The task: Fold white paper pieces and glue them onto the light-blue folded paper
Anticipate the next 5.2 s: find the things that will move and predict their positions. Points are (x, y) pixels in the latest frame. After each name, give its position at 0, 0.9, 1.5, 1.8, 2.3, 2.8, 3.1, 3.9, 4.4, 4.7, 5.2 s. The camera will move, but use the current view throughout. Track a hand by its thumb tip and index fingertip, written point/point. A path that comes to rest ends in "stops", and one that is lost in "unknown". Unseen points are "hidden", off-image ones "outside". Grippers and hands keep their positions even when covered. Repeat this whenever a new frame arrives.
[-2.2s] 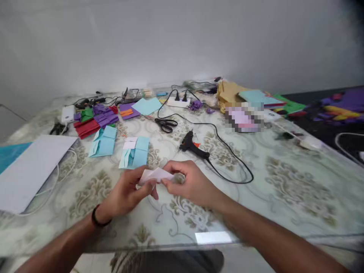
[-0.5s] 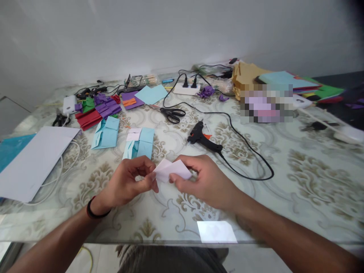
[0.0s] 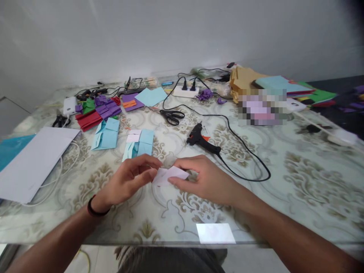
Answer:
small folded white paper: (169, 176) (167, 166) (164, 166) (162, 172) (164, 169) (165, 169) (164, 166) (161, 168) (159, 170) (160, 169) (161, 172)
left hand: (157, 169)/(161, 168) (158, 170)/(160, 159) (158, 166)/(160, 176) (154, 168)/(152, 181) (155, 172)/(158, 163) (159, 179)/(166, 171) (159, 179)/(160, 172) (159, 174)/(155, 178) (157, 174)/(155, 180) (156, 173)/(152, 178) (157, 174)/(155, 178)
right hand: (170, 179)/(175, 182) (180, 171)/(169, 166) (169, 173)/(165, 165) (167, 180)/(162, 170) (175, 168)/(168, 170) (171, 171)/(169, 170) (171, 170)/(167, 170) (164, 174)/(164, 164) (166, 171)/(165, 175) (168, 167)/(168, 174) (172, 163)/(173, 176)

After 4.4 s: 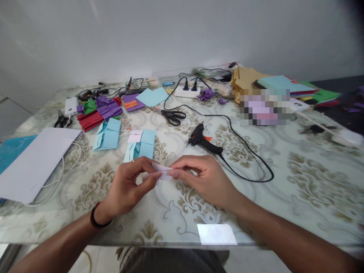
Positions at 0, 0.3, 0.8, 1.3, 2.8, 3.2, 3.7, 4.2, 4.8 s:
small folded white paper: (162, 171) (162, 170) (163, 172) (161, 162) (163, 171) (164, 173) (168, 172) stops
left hand: (160, 175)/(157, 180) (158, 173)/(154, 178) (160, 175)/(157, 178) (149, 163)/(149, 150) (155, 173)/(147, 165) (163, 173)/(163, 179) (160, 168)/(163, 177) (154, 159)/(163, 179) (158, 170)/(158, 174)
right hand: (168, 171)/(168, 175) (170, 168)/(171, 174) (174, 164)/(175, 177) (175, 163)/(173, 167) (170, 173)/(168, 176) (169, 174)/(165, 155) (169, 169)/(173, 176) stops

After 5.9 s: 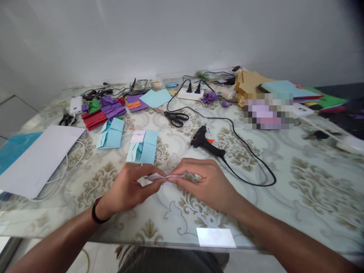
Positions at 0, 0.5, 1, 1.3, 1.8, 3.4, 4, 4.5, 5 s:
small folded white paper: (164, 177) (147, 169) (164, 173) (166, 171) (168, 178) (165, 166) (165, 169) (166, 174) (176, 185)
left hand: (164, 180)/(165, 179) (149, 167)/(148, 171) (155, 175)/(167, 160) (163, 173)/(164, 170) (168, 181)/(168, 186) (163, 178)/(163, 155) (158, 172)/(162, 158) (163, 180)/(163, 161) (165, 178)/(165, 184)
right hand: (169, 177)/(171, 180) (182, 164)/(185, 169) (169, 175)/(174, 180) (172, 175)/(177, 181) (173, 185)/(178, 188) (169, 173)/(178, 180) (170, 175)/(177, 181) (174, 173)/(171, 172) (184, 171)/(179, 180)

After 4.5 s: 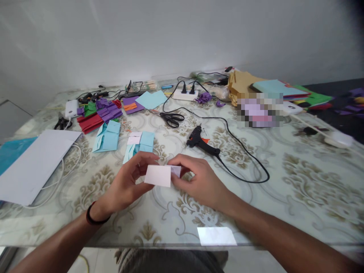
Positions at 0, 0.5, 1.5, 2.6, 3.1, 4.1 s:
small folded white paper: (162, 175) (172, 185) (164, 180) (165, 175) (163, 178) (162, 170)
left hand: (159, 181)/(159, 162) (161, 179)/(161, 185) (157, 178)/(161, 182) (156, 178)/(159, 180) (157, 182)/(161, 184) (152, 169)/(153, 172)
right hand: (170, 173)/(167, 173) (180, 171)/(174, 180) (167, 181)/(165, 182) (173, 180)/(170, 182) (171, 183)/(169, 186) (170, 171)/(166, 170)

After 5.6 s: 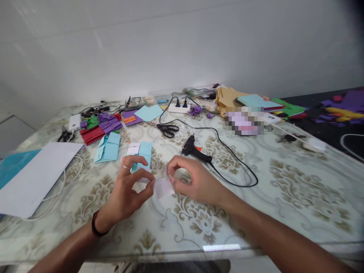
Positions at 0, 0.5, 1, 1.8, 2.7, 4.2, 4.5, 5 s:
small folded white paper: (162, 187) (161, 186) (159, 178) (160, 182) (161, 185) (155, 178) (157, 178) (156, 174)
left hand: (151, 180)/(154, 183) (152, 182)/(155, 184) (148, 179)/(151, 181) (153, 185)/(157, 189) (156, 183)/(157, 187) (144, 163)/(159, 170) (148, 168)/(158, 166) (150, 172)/(150, 161)
right hand: (171, 181)/(170, 180) (166, 185)/(165, 186) (171, 183)/(169, 185) (168, 187)/(167, 189) (168, 184)/(167, 185) (168, 185)/(169, 185) (171, 180)/(163, 180) (174, 175)/(159, 173)

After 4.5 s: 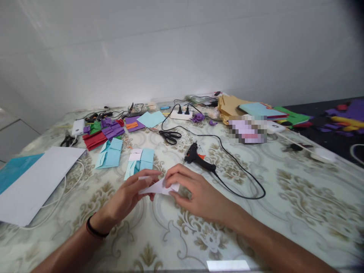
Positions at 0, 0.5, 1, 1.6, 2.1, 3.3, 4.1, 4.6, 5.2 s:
small folded white paper: (159, 187) (159, 182) (160, 185) (159, 190) (160, 193) (158, 198) (159, 194) (162, 194) (162, 193)
left hand: (151, 177)/(161, 175) (152, 180)/(152, 169) (156, 181)/(155, 173) (157, 183)/(157, 175) (158, 187)/(161, 182) (160, 204)/(165, 195) (159, 187)/(153, 195) (161, 192)/(153, 196) (162, 190)/(156, 193)
right hand: (175, 190)/(166, 190) (177, 185)/(162, 183) (171, 187)/(163, 185) (168, 185)/(168, 187) (168, 188)/(164, 189) (170, 183)/(166, 185) (173, 184)/(165, 181) (171, 191)/(161, 192) (175, 193)/(170, 194)

